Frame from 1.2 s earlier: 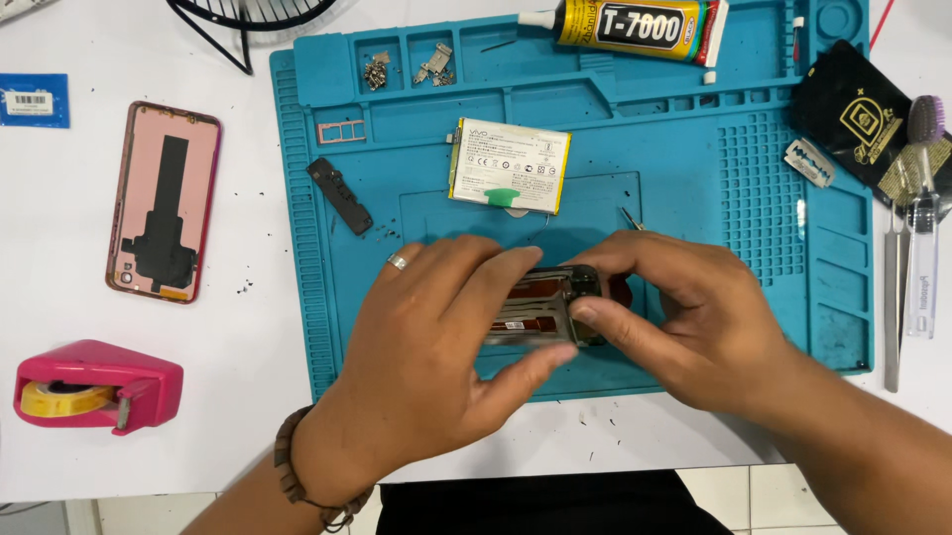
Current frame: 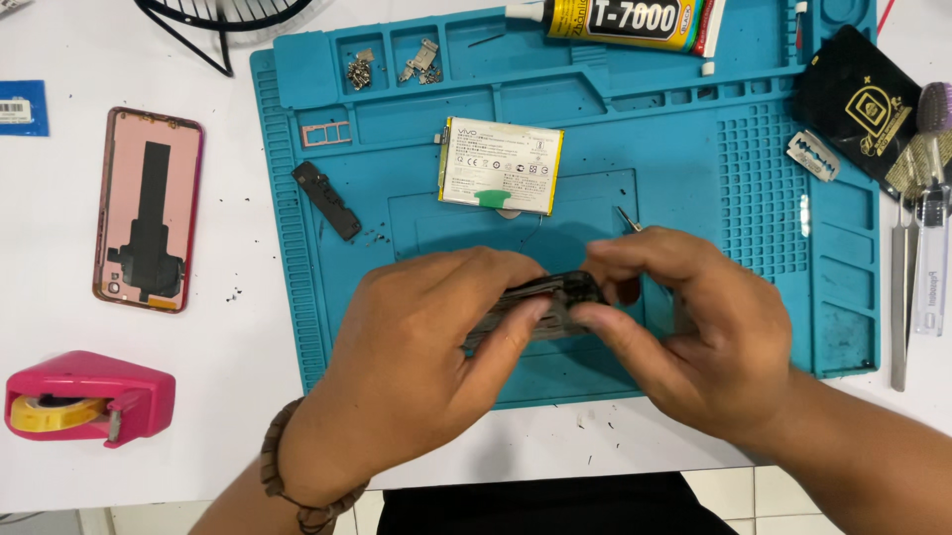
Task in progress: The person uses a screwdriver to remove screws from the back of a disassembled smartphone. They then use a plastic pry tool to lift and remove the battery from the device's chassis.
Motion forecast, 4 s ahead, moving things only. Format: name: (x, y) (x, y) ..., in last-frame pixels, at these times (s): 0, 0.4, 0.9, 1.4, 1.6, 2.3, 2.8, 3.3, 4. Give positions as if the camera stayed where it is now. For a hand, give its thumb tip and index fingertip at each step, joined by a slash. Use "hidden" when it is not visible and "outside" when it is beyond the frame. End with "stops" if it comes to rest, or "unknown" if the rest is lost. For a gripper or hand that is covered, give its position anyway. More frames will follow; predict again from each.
disassembled smartphone chassis: (533, 308) (551, 296) (547, 285) (549, 292) (549, 296) (537, 311) (532, 307) (546, 302) (537, 302)
left hand: (536, 304)/(541, 283) (557, 299)/(561, 280) (547, 297)/(551, 262) (547, 307)/(556, 274) (546, 310)/(554, 276) (555, 304)/(551, 291) (552, 297)/(548, 284) (560, 297)/(558, 286) (555, 287)/(554, 273)
right hand: (584, 310)/(601, 250) (595, 293)/(606, 285) (592, 299)/(594, 278) (588, 301)/(594, 289) (588, 309)/(596, 299) (583, 319)/(588, 306) (589, 318)/(580, 302) (593, 295)/(607, 262) (607, 294)/(598, 255)

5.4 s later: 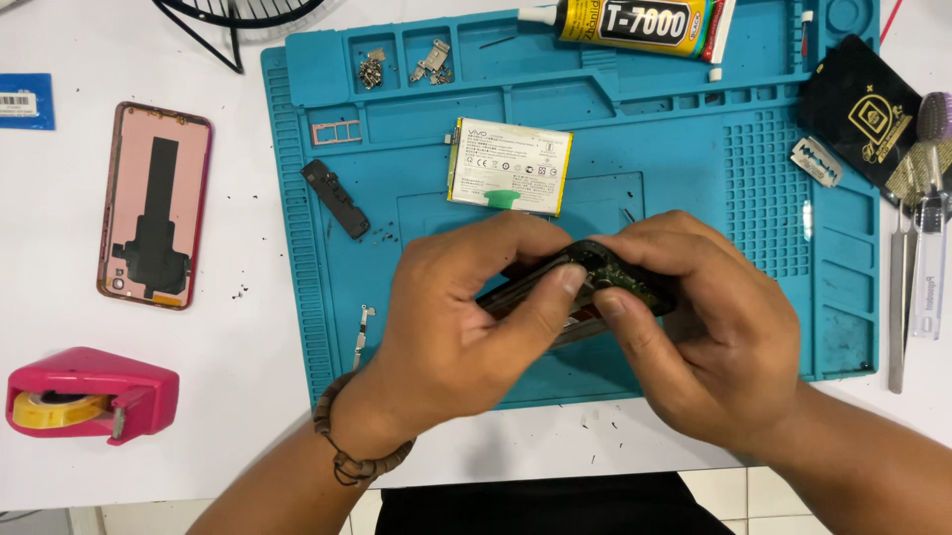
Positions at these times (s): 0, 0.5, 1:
disassembled smartphone chassis: (547, 297) (554, 279) (552, 313)
left hand: (575, 271)/(565, 278) (554, 331)/(557, 228) (543, 366)/(556, 262)
right hand: (610, 296)/(609, 245) (642, 248)/(625, 169) (530, 220)/(501, 126)

